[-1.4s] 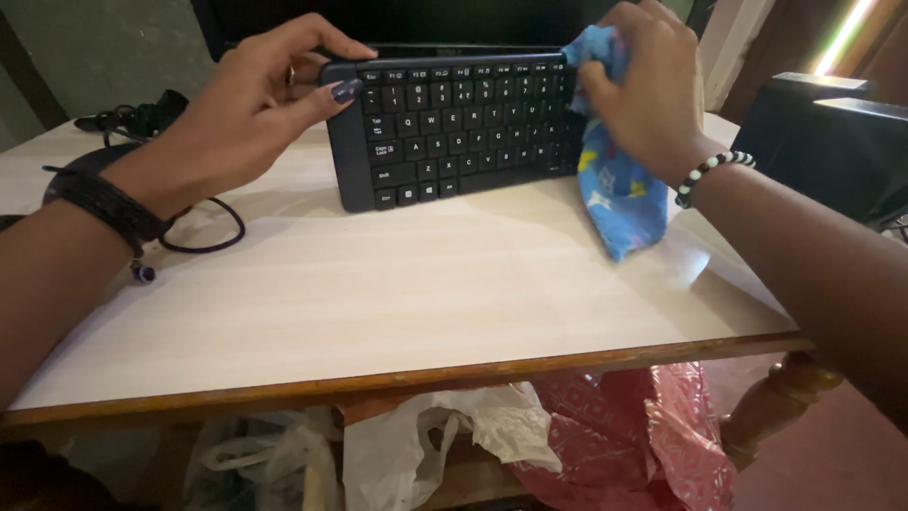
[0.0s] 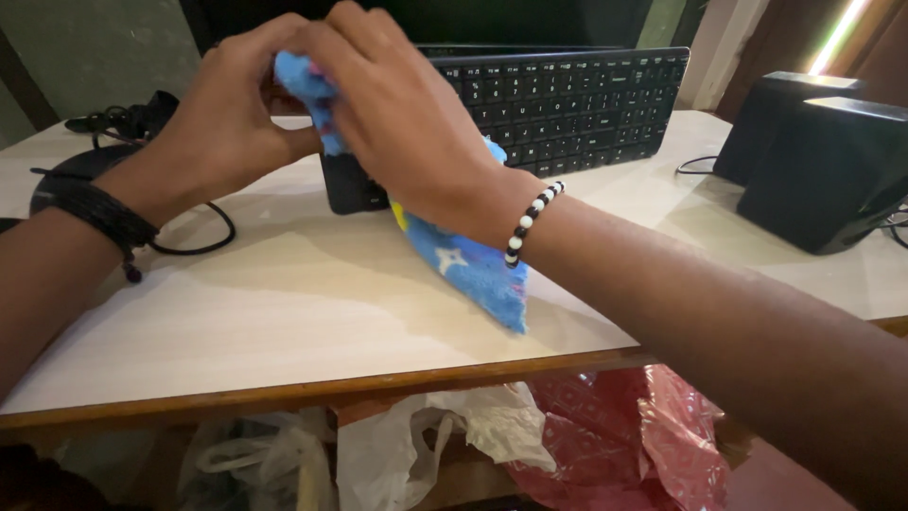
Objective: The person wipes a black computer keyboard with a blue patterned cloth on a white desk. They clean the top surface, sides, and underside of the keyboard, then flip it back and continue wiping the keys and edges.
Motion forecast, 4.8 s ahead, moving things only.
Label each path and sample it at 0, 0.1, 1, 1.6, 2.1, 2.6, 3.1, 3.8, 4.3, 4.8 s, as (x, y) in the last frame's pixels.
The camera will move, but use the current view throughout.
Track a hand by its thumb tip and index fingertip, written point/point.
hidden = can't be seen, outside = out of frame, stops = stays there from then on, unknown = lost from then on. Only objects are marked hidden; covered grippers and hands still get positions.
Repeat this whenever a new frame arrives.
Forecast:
blue patterned cloth: (433, 227) (424, 214) (459, 201) (589, 164) (566, 186) (478, 197) (477, 206) (600, 169) (601, 173) (546, 155)
left hand: (345, 136)/(344, 63) (348, 140)/(343, 65) (352, 137)/(343, 25) (351, 135)/(360, 68) (349, 106)/(366, 67) (353, 105)/(355, 83) (332, 77)/(361, 76) (314, 64)/(350, 75) (318, 76)/(350, 68) (325, 81)/(355, 62)
right hand: (347, 99)/(308, 57) (359, 72)/(326, 37) (397, 63)/(393, 48) (584, 41)/(586, 55) (530, 56)/(530, 48) (374, 90)/(357, 50) (388, 103)/(369, 57) (592, 55)/(600, 31) (583, 54)/(589, 37) (462, 82)/(448, 47)

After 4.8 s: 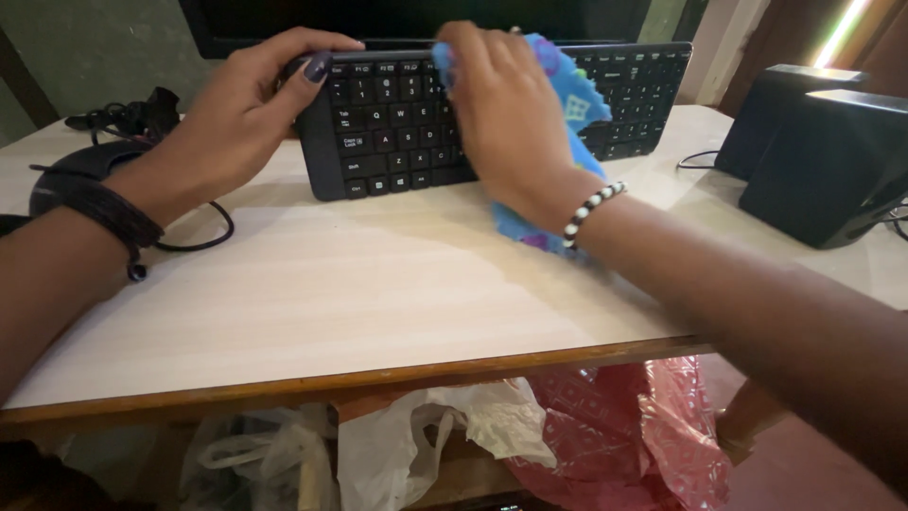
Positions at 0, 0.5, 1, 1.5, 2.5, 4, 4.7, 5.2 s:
blue patterned cloth: (546, 149) (497, 178) (561, 163) (609, 150) (475, 167) (587, 134) (560, 149) (626, 141)
left hand: (323, 75)/(354, 56) (325, 77)/(354, 60) (320, 74)/(352, 54) (322, 76)/(352, 60) (318, 75)/(343, 60) (316, 74)/(346, 64) (299, 73)/(333, 66) (267, 57)/(301, 57)
right hand: (461, 76)/(448, 40) (407, 91)/(384, 40) (526, 60)/(525, 39) (616, 46)/(630, 22) (370, 77)/(361, 44) (493, 51)/(500, 41) (477, 82)/(478, 41) (578, 73)/(603, 19)

